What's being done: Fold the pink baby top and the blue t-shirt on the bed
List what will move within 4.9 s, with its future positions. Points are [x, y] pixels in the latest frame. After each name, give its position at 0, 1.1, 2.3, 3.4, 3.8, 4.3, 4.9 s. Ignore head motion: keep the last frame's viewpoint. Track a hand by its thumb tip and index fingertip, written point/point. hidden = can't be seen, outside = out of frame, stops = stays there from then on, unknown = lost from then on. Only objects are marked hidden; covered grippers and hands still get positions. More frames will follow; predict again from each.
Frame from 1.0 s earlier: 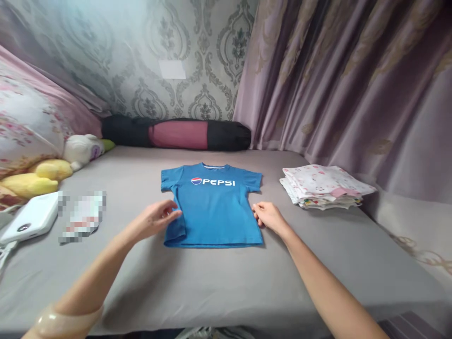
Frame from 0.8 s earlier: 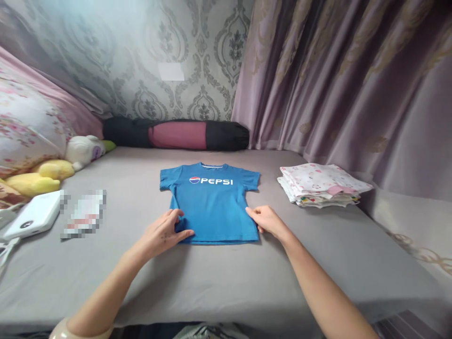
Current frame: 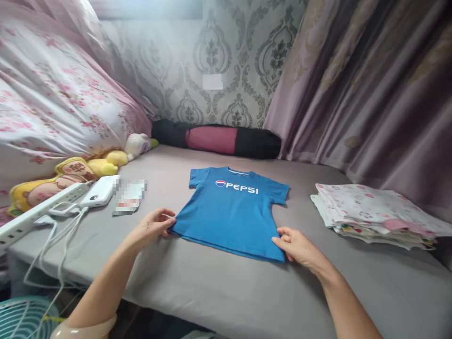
right hand: [270, 238]/[272, 236] [268, 246]/[268, 244] [262, 223]/[256, 220] [251, 202]/[245, 200] [248, 191]/[253, 186] [255, 180]/[259, 176] [253, 171]/[252, 172]

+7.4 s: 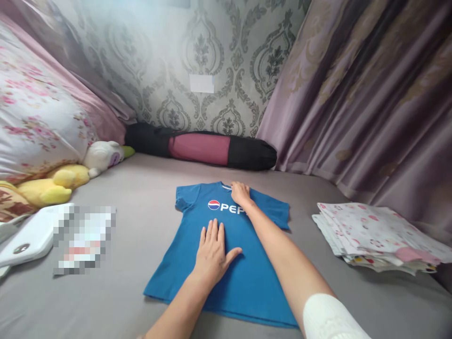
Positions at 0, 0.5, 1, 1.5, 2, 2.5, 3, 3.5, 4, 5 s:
left hand: [239, 248]/[221, 224] [241, 249]/[221, 224] [229, 239]/[216, 221] [215, 230]/[200, 216] [215, 230]/[200, 216] [198, 259]/[196, 236] [210, 286]/[213, 259] [243, 260]/[240, 264] [278, 233]/[276, 225] [292, 230]/[282, 218]
right hand: [232, 187]/[229, 186] [233, 185]/[232, 187] [236, 188]/[232, 185] [229, 195]/[237, 188] [240, 213]/[246, 204] [257, 251]/[255, 231] [256, 295]/[247, 262] [273, 276]/[260, 269] [280, 270]/[286, 283] [289, 296]/[298, 310]

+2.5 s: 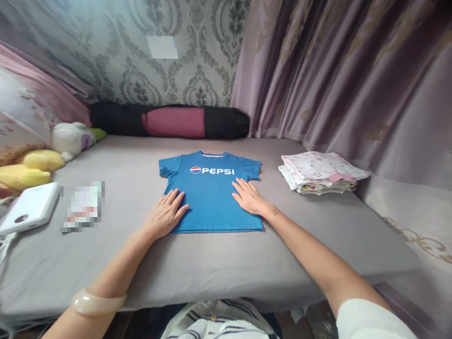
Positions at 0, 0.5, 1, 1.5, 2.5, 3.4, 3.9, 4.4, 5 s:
left hand: [187, 207]/[183, 194] [198, 219]/[199, 205] [220, 198]/[219, 203] [251, 182]/[249, 177] [262, 178]/[255, 172] [252, 172]/[253, 172] [256, 168]/[254, 168] [233, 159]/[230, 159] [227, 165]/[225, 161]
right hand: [233, 194]/[233, 183] [230, 216]/[225, 201] [242, 203]/[233, 202] [250, 203]/[254, 210] [254, 214]/[260, 221] [248, 213]/[250, 210] [248, 214]/[248, 207] [246, 212]/[243, 195] [242, 219]/[233, 217]

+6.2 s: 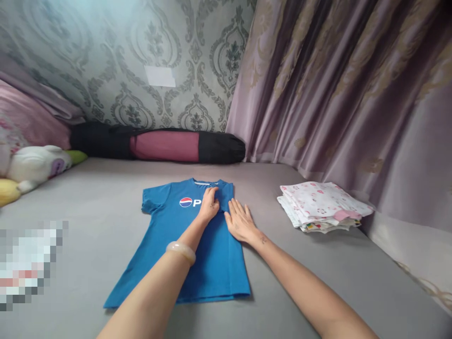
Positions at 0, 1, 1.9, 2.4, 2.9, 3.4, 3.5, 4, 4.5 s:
left hand: [215, 202]/[220, 189] [215, 200]/[218, 187] [214, 204]/[222, 187] [209, 198]/[208, 185] [198, 218]/[202, 205] [178, 243]/[169, 227] [178, 243]/[170, 227] [178, 243]/[169, 227] [174, 240]/[170, 229]
right hand: [226, 214]/[229, 203] [229, 188]/[231, 183] [236, 188]/[230, 185] [216, 192]/[223, 185] stops

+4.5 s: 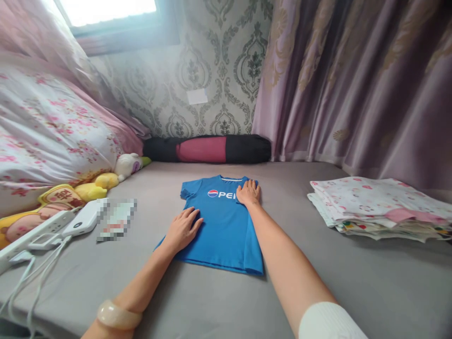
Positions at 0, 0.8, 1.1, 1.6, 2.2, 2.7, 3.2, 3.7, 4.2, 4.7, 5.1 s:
left hand: [201, 219]/[199, 212] [201, 220]/[199, 213] [201, 220]/[199, 213] [236, 255]/[246, 252] [243, 255]/[252, 261] [218, 228]/[230, 224] [209, 226]/[212, 218] [195, 217]/[195, 213] [191, 214]/[192, 211] [180, 214]/[181, 213] [178, 212]/[178, 220]
right hand: [241, 187]/[247, 181] [235, 186]/[241, 180] [235, 186]/[241, 181] [242, 183]/[240, 181] [238, 196]/[242, 190] [231, 211]/[238, 199] [231, 224]/[238, 210] [229, 189]/[237, 183] [228, 186]/[237, 181] [208, 184]/[215, 178] [207, 184]/[211, 180]

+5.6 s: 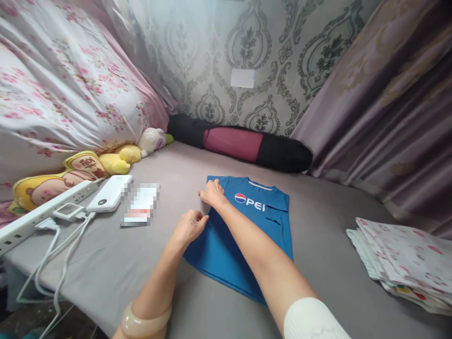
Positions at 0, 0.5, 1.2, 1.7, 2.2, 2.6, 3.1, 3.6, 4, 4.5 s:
blue Pepsi t-shirt: [244, 233] [247, 235] [254, 239] [254, 239] [254, 235] stops
left hand: [207, 216]/[204, 225] [213, 221]/[210, 227] [228, 225]/[223, 232] [222, 219]/[221, 226] [229, 231]/[234, 221] [230, 236]/[236, 223] [230, 226]/[232, 220] [209, 207]/[212, 204] [203, 204]/[205, 202] [203, 205]/[204, 202]
right hand: [200, 191]/[209, 184] [225, 185]/[221, 185] [246, 196]/[245, 184] [253, 200]/[255, 189] [235, 191]/[234, 187] [232, 183]/[235, 180] [233, 182]/[237, 177] [228, 192]/[235, 185] [217, 204]/[225, 193] [210, 216]/[219, 202]

